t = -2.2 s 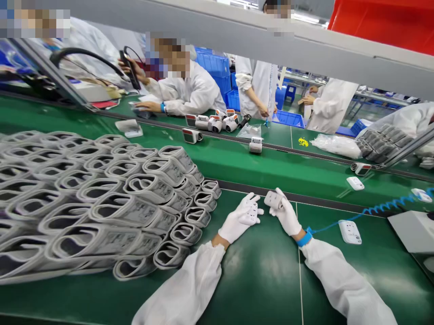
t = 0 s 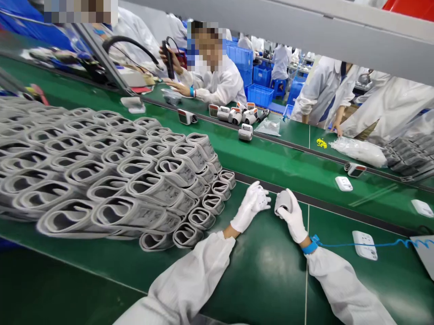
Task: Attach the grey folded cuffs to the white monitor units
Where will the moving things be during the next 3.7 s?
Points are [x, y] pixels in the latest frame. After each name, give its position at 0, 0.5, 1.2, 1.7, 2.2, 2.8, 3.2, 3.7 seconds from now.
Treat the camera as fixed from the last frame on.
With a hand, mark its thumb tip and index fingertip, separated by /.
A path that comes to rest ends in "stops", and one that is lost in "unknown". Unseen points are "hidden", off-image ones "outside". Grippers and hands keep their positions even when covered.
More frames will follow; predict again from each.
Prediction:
grey folded cuff: [283, 203] [275, 209] [275, 211] [275, 212] [275, 213] stops
white monitor unit: [260, 199] [264, 203] [265, 204] [263, 206] [261, 205] [265, 207] stops
left hand: [258, 193]/[259, 183] [257, 203]/[261, 189] [261, 209]/[265, 192] [257, 211]/[260, 193] [255, 207]/[259, 192] [260, 213]/[266, 193] [263, 211]/[266, 194] [262, 213]/[268, 196]
right hand: [278, 208]/[287, 189] [266, 220]/[278, 196] [266, 220]/[279, 196] [266, 223]/[279, 197] [266, 223]/[280, 199] [266, 224]/[280, 200] [265, 225]/[280, 200] [265, 226]/[278, 203]

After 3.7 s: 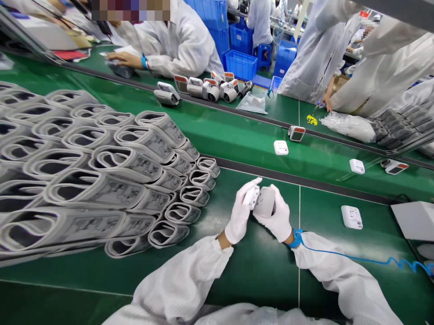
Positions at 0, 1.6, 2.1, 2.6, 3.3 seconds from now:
grey folded cuff: [264, 201] [265, 216] [265, 223] [267, 224] [271, 220]
white monitor unit: [252, 197] [263, 198] [266, 206] [272, 206] [276, 203]
left hand: [248, 203]/[255, 183] [262, 200]/[260, 188] [260, 201]/[262, 191] [261, 202]/[260, 194] [268, 203]/[269, 196]
right hand: [254, 212]/[267, 187] [273, 203]/[264, 196] [266, 210]/[261, 199] [267, 213]/[262, 204] [264, 210]/[265, 207]

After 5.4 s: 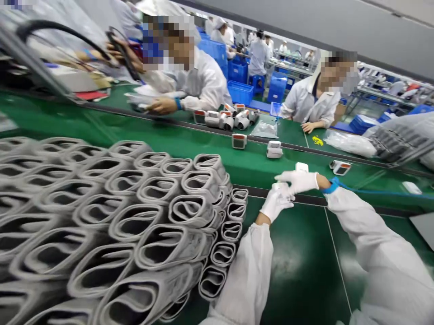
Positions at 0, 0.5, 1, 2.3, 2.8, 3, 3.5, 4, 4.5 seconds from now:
white monitor unit: [281, 189] [305, 187] [314, 214] outside [316, 318] [324, 317] outside [339, 301] [332, 297]
white monitor unit: [302, 168] [296, 168] [348, 223] [353, 224] stops
grey folded cuff: hidden hidden hidden [307, 225] [301, 221] [300, 220] [318, 223] [331, 225] [313, 229]
left hand: [282, 183]/[285, 181] [286, 186]/[284, 182] [291, 194]/[291, 190] [306, 276]/[305, 249] [284, 240]/[286, 221] [280, 239]/[280, 224] [315, 261]/[317, 249] [312, 232]/[301, 213] [307, 226]/[302, 213]
right hand: [286, 190]/[277, 174] [295, 176]/[297, 168] [349, 229]/[354, 225] [300, 231]/[310, 235] [295, 227]/[308, 229] [300, 220]/[305, 219] [321, 220]/[314, 205] [332, 220]/[320, 206] [316, 239]/[317, 213]

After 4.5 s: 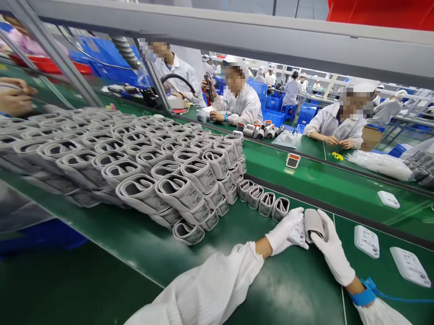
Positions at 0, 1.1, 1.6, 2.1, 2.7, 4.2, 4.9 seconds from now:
white monitor unit: [298, 232] [301, 236] [302, 239] [304, 242] [309, 240] [306, 222] [304, 229]
white monitor unit: [389, 199] [389, 199] [389, 199] [389, 199] [389, 199] [325, 224] [332, 225]
grey folded cuff: [313, 224] [324, 238] [319, 247] [318, 250] [321, 249] [308, 241] [300, 247]
left hand: [304, 214]/[305, 209] [297, 211]/[321, 231] [298, 222]/[311, 231] [303, 225]/[312, 233] [319, 262]/[310, 219] [310, 223]/[304, 225] [308, 227]/[308, 226]
right hand: [313, 232]/[320, 211] [316, 255]/[326, 219] [311, 258]/[319, 225] [311, 257]/[315, 227] [308, 257]/[318, 226] [324, 234]/[331, 219] [315, 248]/[313, 226]

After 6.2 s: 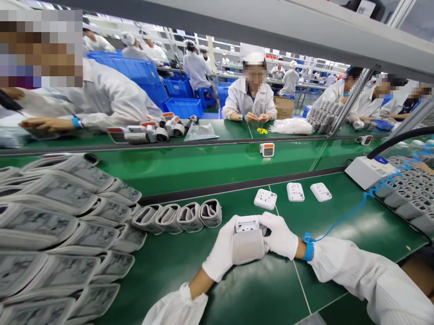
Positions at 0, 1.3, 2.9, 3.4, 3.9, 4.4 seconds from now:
white monitor unit: [248, 226] [233, 147] stops
white monitor unit: [265, 199] [265, 201] [195, 221] [224, 221] [228, 221] [233, 220]
grey folded cuff: [248, 246] [231, 155] stops
grey folded cuff: [211, 214] [211, 214] [232, 196] [246, 213] [249, 220] [249, 222]
left hand: [245, 218]/[247, 227] [255, 220]/[259, 200] [214, 211]/[204, 208] [236, 216]/[236, 212] unknown
right hand: [255, 236]/[251, 230] [256, 195]/[259, 174] [233, 182]/[234, 185] [253, 207]/[247, 196] [243, 240]/[244, 200] [247, 232]/[240, 201]

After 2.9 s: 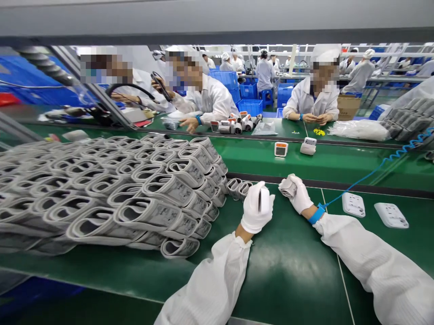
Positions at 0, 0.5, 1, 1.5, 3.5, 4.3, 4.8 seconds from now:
white monitor unit: [261, 199] [282, 207] [286, 208] [289, 208] hidden [288, 201] [289, 212]
grey folded cuff: [288, 188] [301, 206] [300, 213] [301, 216] [302, 221] [296, 218] [288, 231]
left hand: [276, 195]/[266, 191] [293, 206]/[291, 202] unknown
right hand: [291, 175]/[290, 178] [309, 203]/[303, 191] [292, 230]/[299, 194] [297, 224]/[296, 194] [294, 232]/[297, 204] [306, 210]/[298, 202] [301, 224]/[292, 208]

